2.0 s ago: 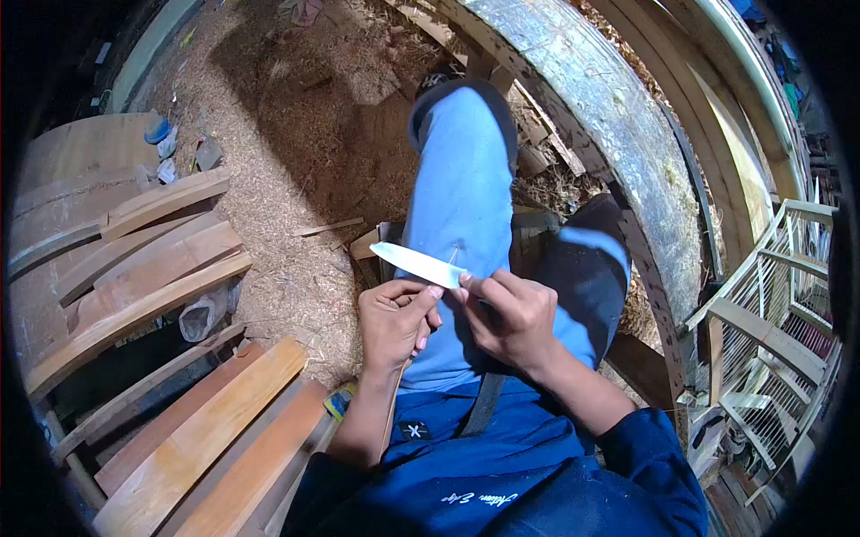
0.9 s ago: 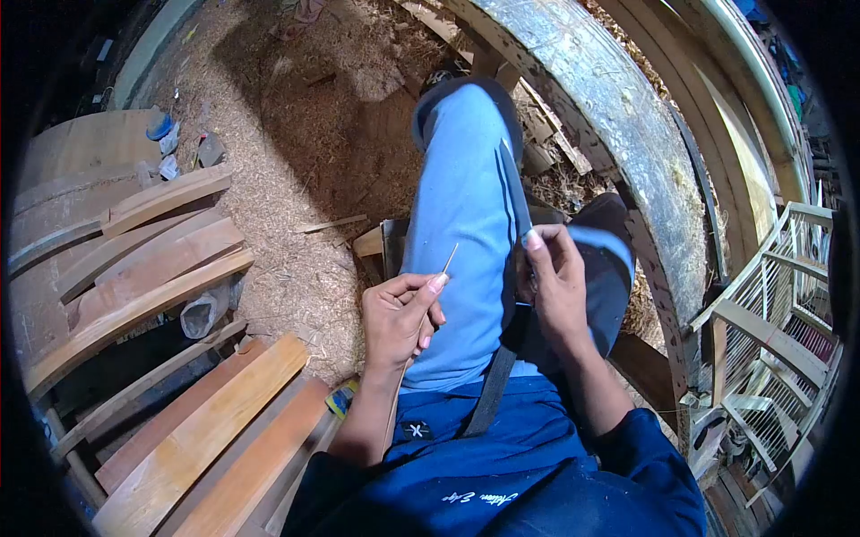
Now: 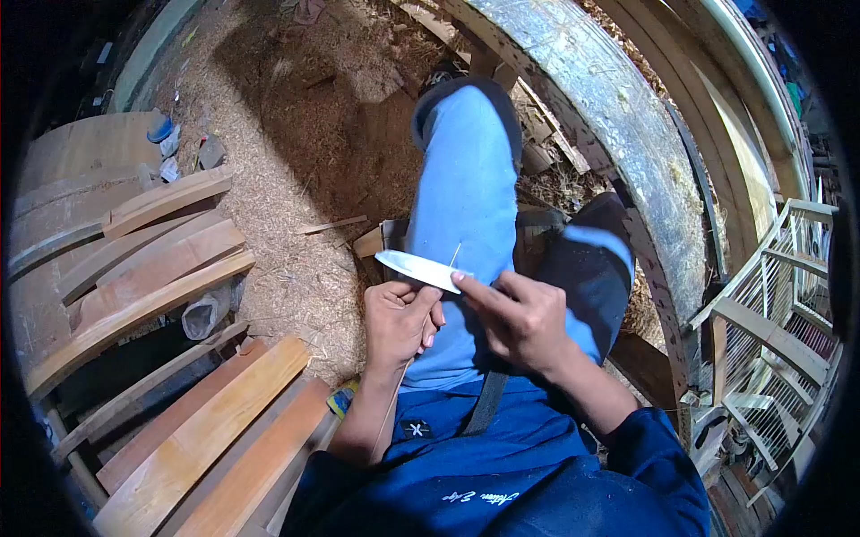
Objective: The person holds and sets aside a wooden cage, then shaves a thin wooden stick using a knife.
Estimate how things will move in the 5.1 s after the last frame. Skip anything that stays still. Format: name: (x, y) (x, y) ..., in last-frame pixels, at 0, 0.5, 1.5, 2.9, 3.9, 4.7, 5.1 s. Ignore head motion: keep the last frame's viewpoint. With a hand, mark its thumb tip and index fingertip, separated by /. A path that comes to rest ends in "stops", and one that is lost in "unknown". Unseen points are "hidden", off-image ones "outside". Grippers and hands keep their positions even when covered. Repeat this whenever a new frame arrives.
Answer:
steel knife with dark handle: (445, 278) (490, 221) (454, 289) (463, 274) (466, 271) (454, 290) (484, 246)
thin wooden stick: (451, 262) (448, 270) (459, 270) (446, 286) (432, 313) (427, 316) (431, 320)
left hand: (438, 278)/(446, 288) (442, 279)/(452, 282) (450, 293)/(451, 293) (438, 294)/(441, 300) (426, 326)/(427, 329) (424, 331)/(421, 333) (424, 339)/(422, 339)
right hand: (479, 305)/(462, 276) (491, 252)/(496, 224) (476, 313)/(474, 293) (483, 300)/(484, 286) (479, 294)/(485, 280) (480, 305)/(476, 295) (492, 270)/(500, 260)

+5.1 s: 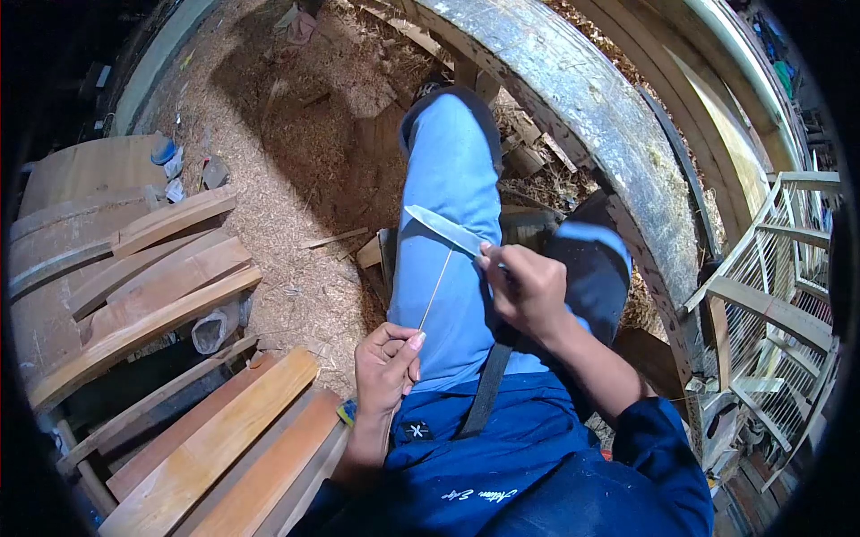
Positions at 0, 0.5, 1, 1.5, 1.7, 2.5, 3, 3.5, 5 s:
steel knife with dark handle: (470, 243) (503, 203) (510, 197) (505, 212) (500, 227) (466, 298) (472, 319) (484, 335) (494, 338)
thin wooden stick: (425, 318) (422, 325) (440, 307) (465, 274) (448, 276) (452, 308) (458, 331) (464, 348) (466, 348)
left hand: (419, 336)/(417, 337) (415, 341)/(414, 344) (426, 325)/(427, 324) (457, 288)/(462, 278) (445, 289)/(449, 279) (448, 308)/(458, 301) (458, 336)/(465, 324) (468, 350)/(479, 339) (470, 352)/(482, 335)
right hand: (480, 266)/(487, 255) (490, 221)/(488, 228) (474, 229)/(483, 246) (475, 237)/(483, 258) (490, 256)/(486, 251) (464, 322)/(451, 291) (481, 329)/(446, 308) (494, 348)/(456, 332) (504, 358)/(472, 304)

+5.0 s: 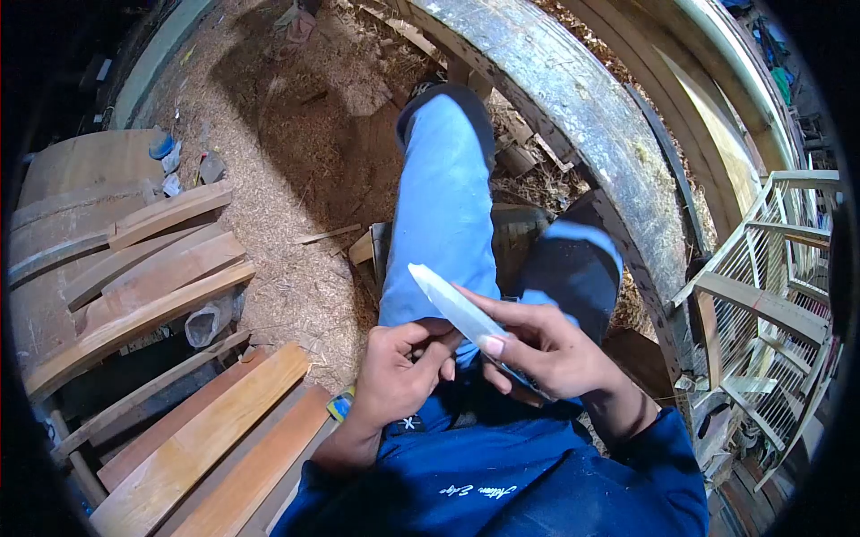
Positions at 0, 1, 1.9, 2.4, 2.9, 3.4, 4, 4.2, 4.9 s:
steel knife with dark handle: (474, 325) (467, 333) (500, 309) (467, 333) (470, 328) (496, 314) (518, 287) (481, 325) (481, 329)
thin wooden stick: (449, 337) (445, 344) (466, 327) (447, 343) (446, 338) (468, 332) (468, 330) (457, 334) (455, 337)
right hand: (484, 345)/(454, 292) (474, 348)/(446, 293) (505, 330)/(474, 286) (473, 352)/(439, 317) (476, 344)/(442, 302) (501, 332)/(470, 286) (513, 303)/(483, 300) (487, 340)/(453, 299) (487, 343)/(449, 303)

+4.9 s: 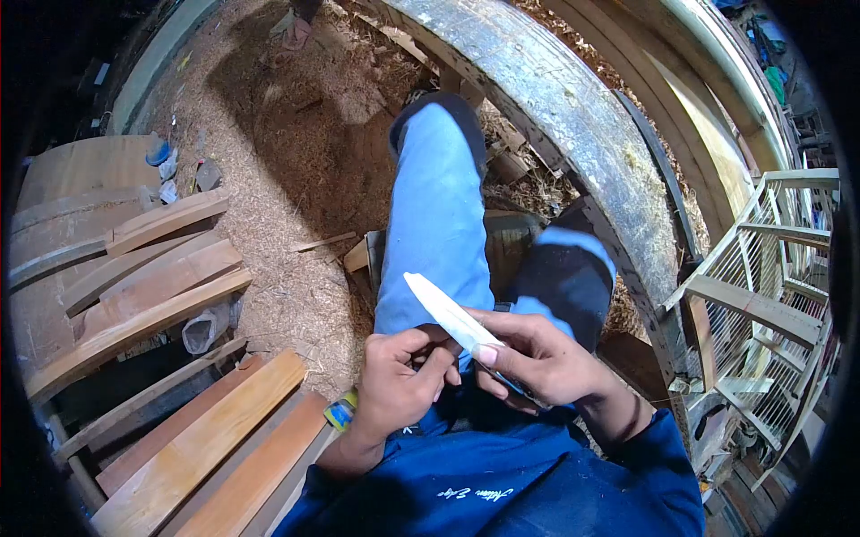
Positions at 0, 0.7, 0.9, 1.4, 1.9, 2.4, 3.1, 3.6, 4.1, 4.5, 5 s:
steel knife with dark handle: (470, 336) (516, 301) (471, 345) (517, 298) (468, 346) (466, 345) (472, 346) (513, 306) (515, 291) (504, 273) (433, 278)
thin wooden stick: (446, 344) (455, 340) (443, 348) (453, 342) (442, 354) (443, 352) (449, 353) (467, 344) (463, 333) (431, 291) (421, 284)
left hand: (451, 345)/(462, 341) (454, 342)/(462, 350) (455, 346)/(465, 345) (449, 345)/(456, 347) (451, 351)/(460, 343) (451, 354)/(459, 343) (452, 359)/(459, 350) (451, 354)/(457, 348) (454, 343)/(457, 331) (431, 300)/(430, 283) (418, 286)/(417, 285)
right hand: (476, 350)/(439, 311) (517, 313)/(484, 305) (478, 360)/(442, 331) (513, 316)/(481, 297) (472, 362)/(435, 330) (475, 361)/(441, 309) (476, 360)/(444, 330) (517, 322)/(487, 285) (514, 309)/(496, 286) (505, 287)/(498, 243) (447, 295)/(450, 284)

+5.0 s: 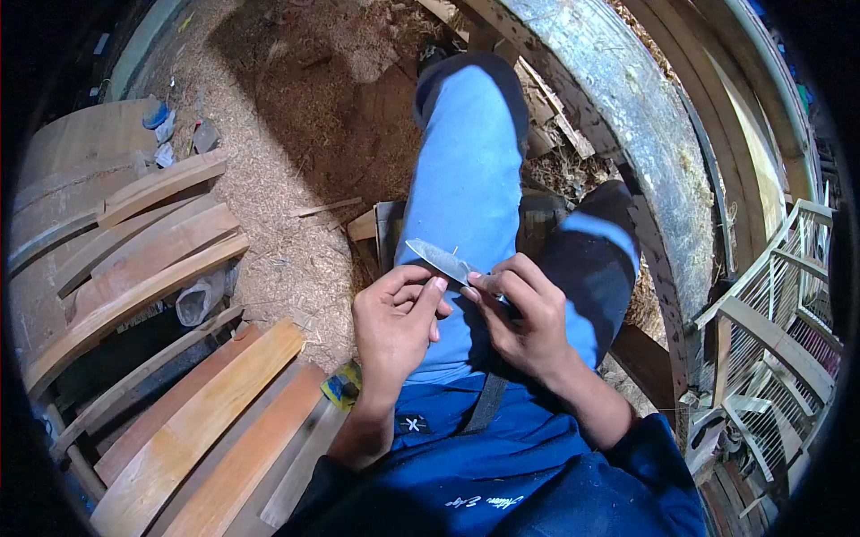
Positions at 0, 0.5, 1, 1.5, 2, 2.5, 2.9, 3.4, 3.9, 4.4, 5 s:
steel knife with dark handle: (460, 271) (451, 272) (458, 269) (461, 274) (462, 268) (459, 274) (456, 219) (461, 216) (459, 222) (459, 218) (447, 225)
thin wooden stick: (443, 275) (443, 281) (450, 280) (453, 284) (455, 279) (450, 284) (455, 231) (459, 230) (456, 235) (454, 237) (445, 236)
left hand: (440, 278)/(438, 276) (439, 280)/(444, 285) (444, 281)/(450, 286) (449, 284)/(453, 290) (449, 282)/(454, 287) (443, 287)/(451, 291) (451, 236)/(455, 236) (457, 233)/(457, 238) (452, 237)/(454, 242) (448, 245)/(449, 251) (441, 241)/(443, 248)
right hand: (474, 292)/(479, 281) (464, 291)/(473, 284) (469, 287)/(480, 285) (474, 291)/(484, 286) (479, 283)/(492, 285) (471, 289)/(480, 283) (474, 240)/(481, 231) (473, 234)/(486, 230) (471, 239)/(486, 238) (468, 233)/(484, 233) (460, 240)/(478, 244)

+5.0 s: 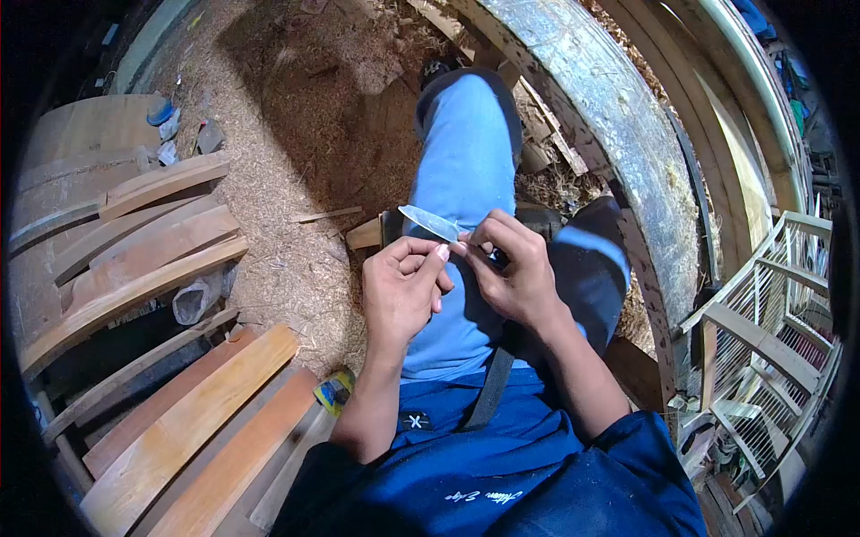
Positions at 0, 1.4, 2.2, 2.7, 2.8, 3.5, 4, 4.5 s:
steel knife with dark handle: (450, 232) (447, 237) (448, 235) (436, 245) (440, 241) (443, 240) (436, 244) (444, 236)
thin wooden stick: (447, 243) (442, 250) (444, 245) (434, 256) (435, 253) (438, 253) (429, 256) (439, 249)
left hand: (444, 247)/(445, 254) (436, 256)/(437, 262) (440, 251)/(441, 257) (433, 253)/(439, 262) stops
right hand: (462, 247)/(479, 250) (457, 254)/(470, 252) (460, 249)/(474, 250) (450, 261)/(461, 255) (452, 257)/(464, 254) (459, 255)/(473, 256) (451, 262)/(462, 257) (454, 253)/(468, 250)

